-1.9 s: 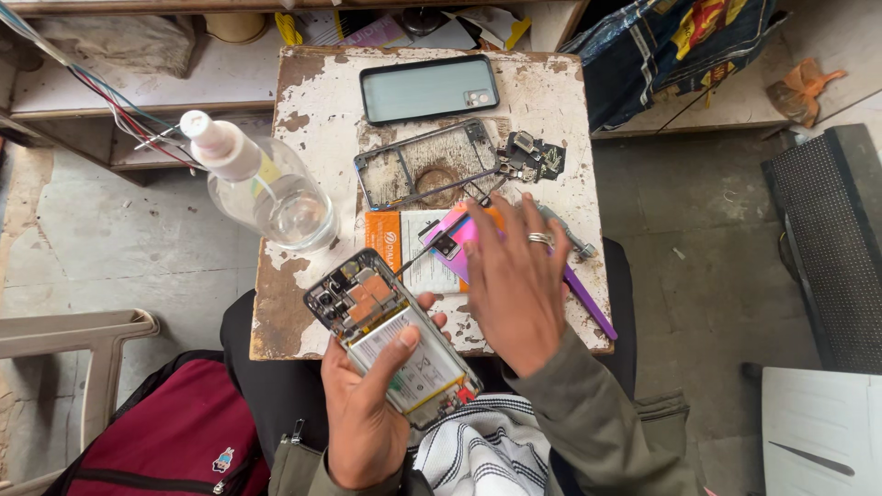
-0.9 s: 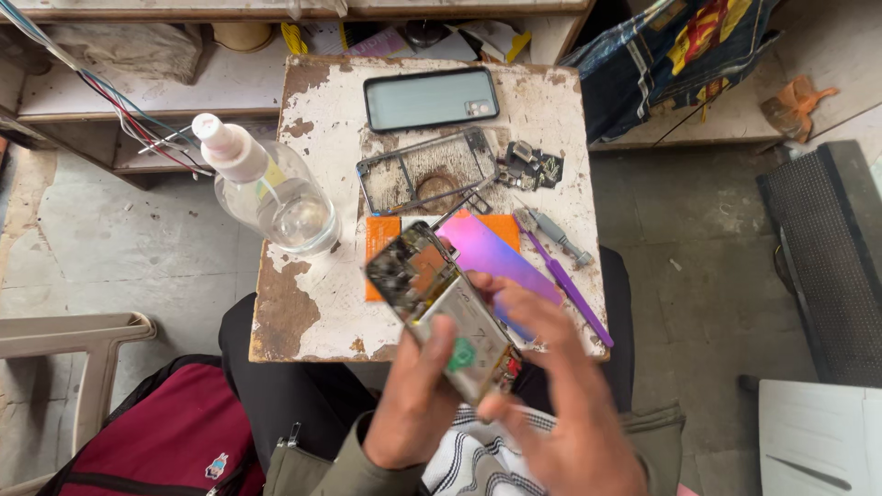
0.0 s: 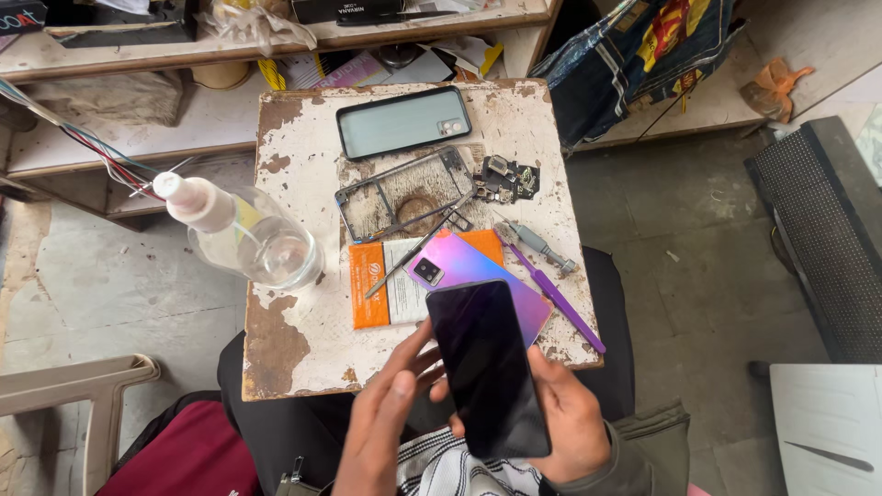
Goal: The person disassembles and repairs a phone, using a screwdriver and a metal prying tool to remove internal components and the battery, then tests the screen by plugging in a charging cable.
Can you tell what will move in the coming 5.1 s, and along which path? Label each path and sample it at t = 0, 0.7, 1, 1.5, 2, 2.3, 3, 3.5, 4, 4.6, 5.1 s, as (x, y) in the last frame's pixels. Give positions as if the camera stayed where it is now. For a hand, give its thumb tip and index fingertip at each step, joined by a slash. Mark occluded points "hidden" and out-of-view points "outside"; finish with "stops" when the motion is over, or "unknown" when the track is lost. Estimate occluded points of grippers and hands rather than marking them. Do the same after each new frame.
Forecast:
opened smartphone with black screen: (488, 369) (507, 390) hidden hidden hidden hidden (444, 303) (362, 245) (360, 208) (343, 207) (350, 202)
light blue charging cable: (91, 141) (91, 141) (91, 141) outside outside outside outside hidden outside outside outside
left hand: (404, 376)/(427, 323) (51, 275)/(65, 262) (145, 223)/(141, 214) (128, 251)/(110, 226) (151, 329)/(119, 337) (177, 372)/(164, 372) (49, 387)/(54, 380) (247, 346)/(235, 328) (275, 305)/(256, 294) (282, 288)/(262, 274) (304, 284)/(286, 272)
right hand: (537, 344)/(457, 346) (531, 337)/(461, 312) (476, 338)/(421, 313) (468, 350)/(421, 316) (498, 356)/(453, 315) (511, 355)/(469, 309) (464, 291)/(439, 253) (390, 230)/(353, 177) (363, 206)/(350, 142) (363, 198)/(320, 154) (372, 180)/(312, 146)

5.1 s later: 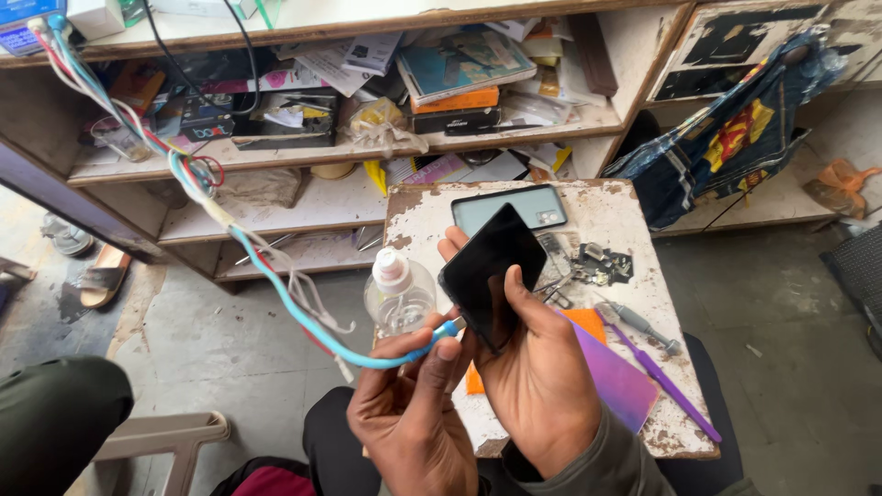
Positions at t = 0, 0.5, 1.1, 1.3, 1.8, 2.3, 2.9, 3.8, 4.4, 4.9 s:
opened smartphone with black screen: (492, 277) (521, 271) (558, 271) (554, 268) (566, 260) (557, 260) (551, 259) stops
light blue charging cable: (245, 244) (242, 246) (245, 247) (250, 246) (265, 236) (252, 245) (256, 242) (255, 249) stops
left hand: (446, 344)/(430, 333) (442, 348)/(422, 336) (452, 354)/(430, 340) (453, 344)/(432, 318) (444, 339)/(435, 307) (433, 342)/(432, 322) stops
right hand: (517, 260)/(459, 234) (538, 266)/(494, 230) (553, 291)/(553, 224) (547, 284)/(547, 222) (549, 286)/(527, 225) (544, 286)/(526, 227) (541, 282)/(515, 230) stops

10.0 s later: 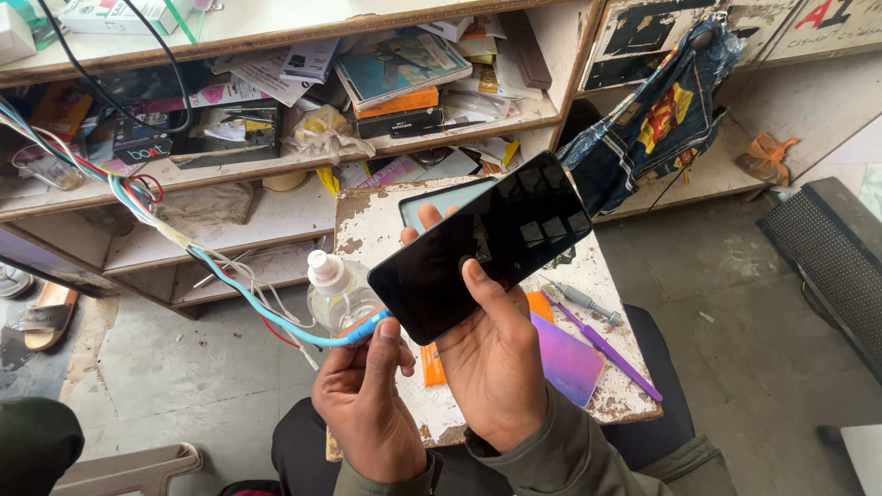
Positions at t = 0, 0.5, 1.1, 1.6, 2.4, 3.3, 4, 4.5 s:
opened smartphone with black screen: (480, 247) (480, 248) (477, 249) (472, 251) (475, 243) (484, 261) (478, 257) (464, 261)
left hand: (385, 323)/(388, 314) (385, 322)/(388, 314) (383, 321)/(381, 314) (381, 322)/(377, 324) (371, 326)/(376, 321) (373, 323)/(373, 311) (376, 326)/(347, 299) (373, 334)/(357, 308)

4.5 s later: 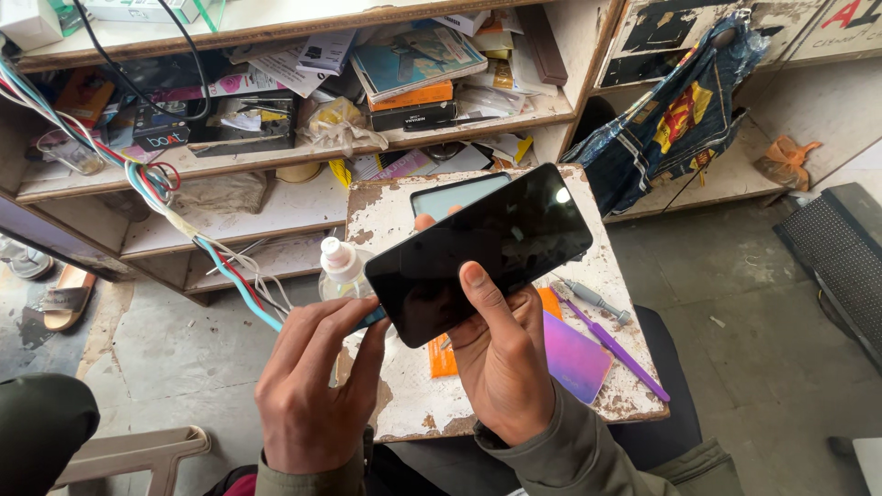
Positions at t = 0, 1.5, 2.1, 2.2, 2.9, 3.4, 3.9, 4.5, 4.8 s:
opened smartphone with black screen: (478, 255) (495, 373) (508, 369) (510, 372) (487, 384) (488, 377) (488, 381) (512, 362) (539, 363)
silver phone battery: hidden hidden (520, 389) (523, 388) (576, 365) (598, 353) (531, 335) (547, 335) (547, 335)
light blue charging cable: (207, 248) (271, 228) stops
left hand: (384, 325)/(369, 298) (470, 391)/(513, 344) (465, 383)/(514, 336) (468, 385)/(521, 340) (430, 373)/(492, 334) (426, 368)/(494, 327) (425, 373)/(488, 332) (536, 391)/(481, 327) (577, 409)/(494, 320)
right hand: (471, 266)/(442, 229) (525, 420)/(511, 358) (520, 435)/(537, 414) (526, 424)/(529, 396) (634, 348)/(618, 348) (618, 351)/(625, 322) (533, 369)/(530, 333) (577, 376)/(540, 329) (601, 348)/(535, 332)

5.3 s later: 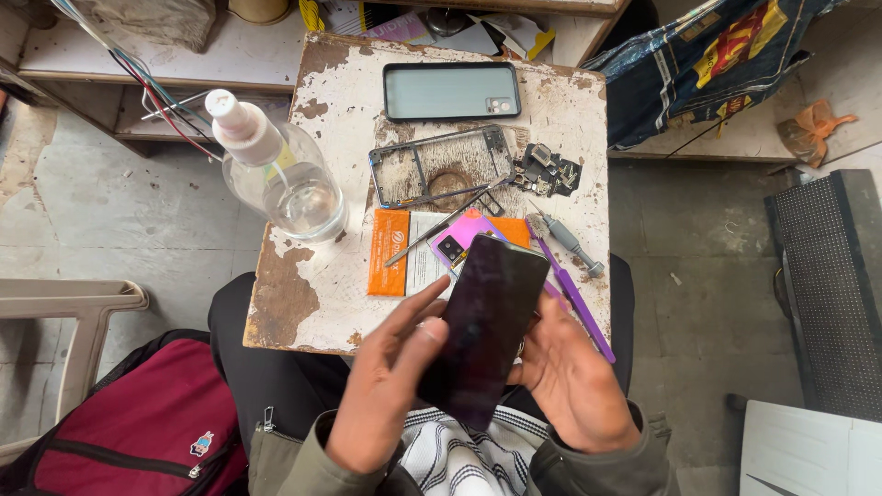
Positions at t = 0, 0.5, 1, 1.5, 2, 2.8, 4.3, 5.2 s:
opened smartphone with black screen: (482, 331) (459, 329) (461, 324) (449, 314) (445, 317) (450, 317) (451, 309) (439, 314)
left hand: (440, 328)/(444, 283) (429, 318)/(487, 303) (455, 345)/(481, 303) (459, 366)/(462, 291) (459, 367)/(457, 289) (468, 369)/(454, 299) (471, 372)/(451, 296) (457, 368)/(447, 295)
right hand: (557, 303)/(504, 272) (498, 340)/(489, 290) (488, 342)/(512, 290) (489, 359)/(498, 293) (497, 357)/(494, 299) (490, 349)/(494, 302) (484, 349)/(498, 338) (482, 337)/(498, 314)

